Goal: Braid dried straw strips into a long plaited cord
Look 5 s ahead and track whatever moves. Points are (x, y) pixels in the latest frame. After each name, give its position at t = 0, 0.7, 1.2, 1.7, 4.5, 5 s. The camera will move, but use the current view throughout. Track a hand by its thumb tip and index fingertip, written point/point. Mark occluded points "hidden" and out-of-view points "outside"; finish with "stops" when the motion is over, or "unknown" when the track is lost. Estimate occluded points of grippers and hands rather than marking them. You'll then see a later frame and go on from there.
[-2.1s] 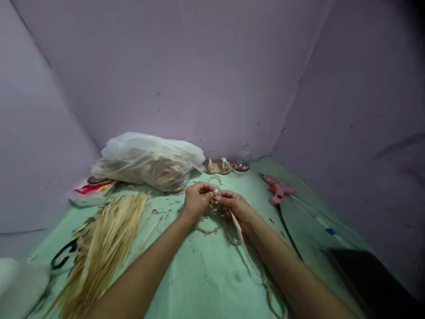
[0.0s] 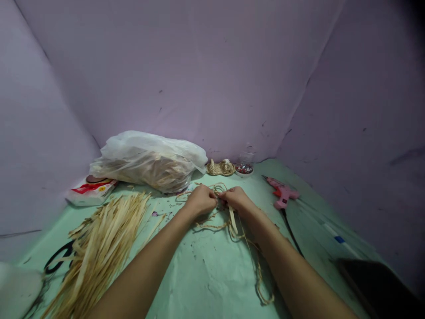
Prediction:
right hand: (218, 197)/(221, 201) (221, 199)/(223, 201) (219, 196)/(224, 201) (222, 202)/(222, 205) (244, 172)/(237, 177) (221, 197)/(219, 194)

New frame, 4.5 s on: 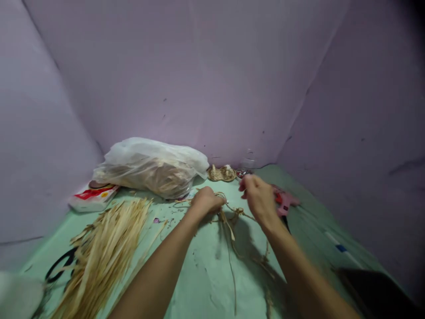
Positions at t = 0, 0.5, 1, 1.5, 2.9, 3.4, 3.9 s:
braided straw cord: (227, 209) (218, 205) (217, 203) (214, 202) (217, 204) stops
left hand: (226, 204)/(217, 205) (219, 205)/(215, 207) (218, 206)/(215, 208) (210, 201)/(212, 205) (216, 205)/(216, 207) stops
right hand: (247, 180)/(240, 185) (223, 204)/(221, 201) (217, 201)/(219, 204) (222, 203)/(221, 203) (218, 206)/(219, 205) (222, 205)/(223, 207) (223, 208)/(221, 211)

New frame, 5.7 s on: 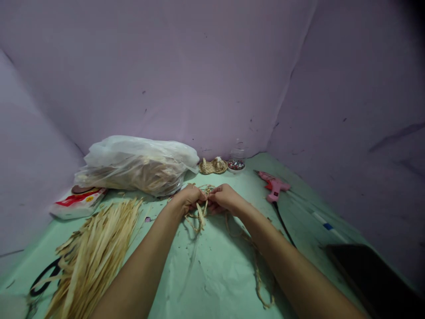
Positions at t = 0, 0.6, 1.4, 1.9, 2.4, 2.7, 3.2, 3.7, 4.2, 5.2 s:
braided straw cord: (207, 198) (205, 199) (220, 198) (210, 198) (210, 198) (213, 195) (210, 192) (209, 192) (209, 198) (210, 199)

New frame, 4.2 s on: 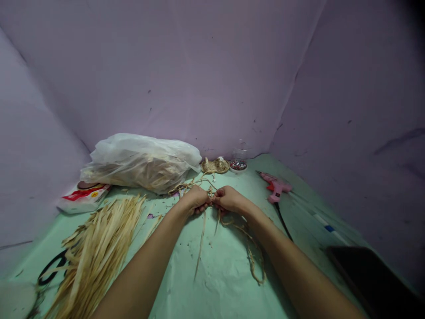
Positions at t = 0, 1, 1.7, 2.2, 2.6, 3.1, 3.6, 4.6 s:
left hand: (210, 202)/(209, 203) (212, 203)/(206, 203) (211, 204)/(205, 204) (211, 203)/(205, 203) (209, 204)/(206, 205) (209, 208)/(209, 209) (206, 193)/(207, 197) (210, 202)/(207, 202)
right hand: (213, 202)/(214, 204) (233, 216)/(232, 215) (262, 170)/(261, 169) (214, 196)/(212, 195) (211, 201)/(212, 202) stops

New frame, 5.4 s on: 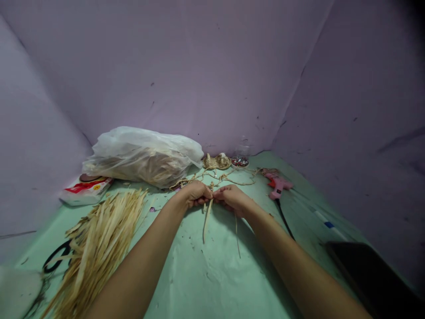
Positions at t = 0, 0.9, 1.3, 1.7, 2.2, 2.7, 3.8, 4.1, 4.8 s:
single dried straw strip: hidden hidden hidden (153, 225) (153, 225) (153, 225) (153, 225) (153, 225) (169, 269)
left hand: (211, 199)/(210, 200) (212, 192)/(210, 195) (215, 198)/(217, 199) (214, 200)/(212, 197) (214, 198)/(209, 194) (213, 199)/(211, 197) (149, 177)/(149, 178) (132, 205)/(134, 205) (178, 208)/(176, 210)
right hand: (212, 197)/(214, 200) (214, 198)/(215, 200) (215, 200)/(214, 200) (219, 199)/(216, 199) (222, 204)/(219, 205) (222, 191)/(220, 191) (215, 201)/(216, 202) stops

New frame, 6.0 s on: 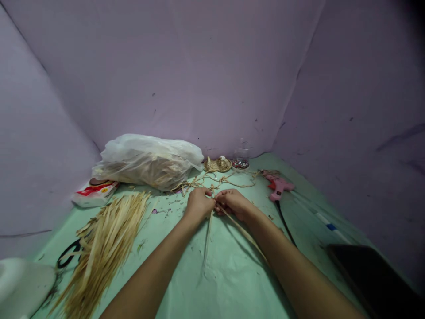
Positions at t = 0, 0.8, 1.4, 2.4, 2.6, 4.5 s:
single dried straw strip: (244, 234) (245, 232) (240, 222) (241, 222) (244, 229) (249, 261)
left hand: (212, 204)/(212, 198) (224, 214)/(225, 215) (213, 204)/(215, 204) (214, 202)/(210, 202) (214, 204)/(210, 201) (223, 215)/(221, 211)

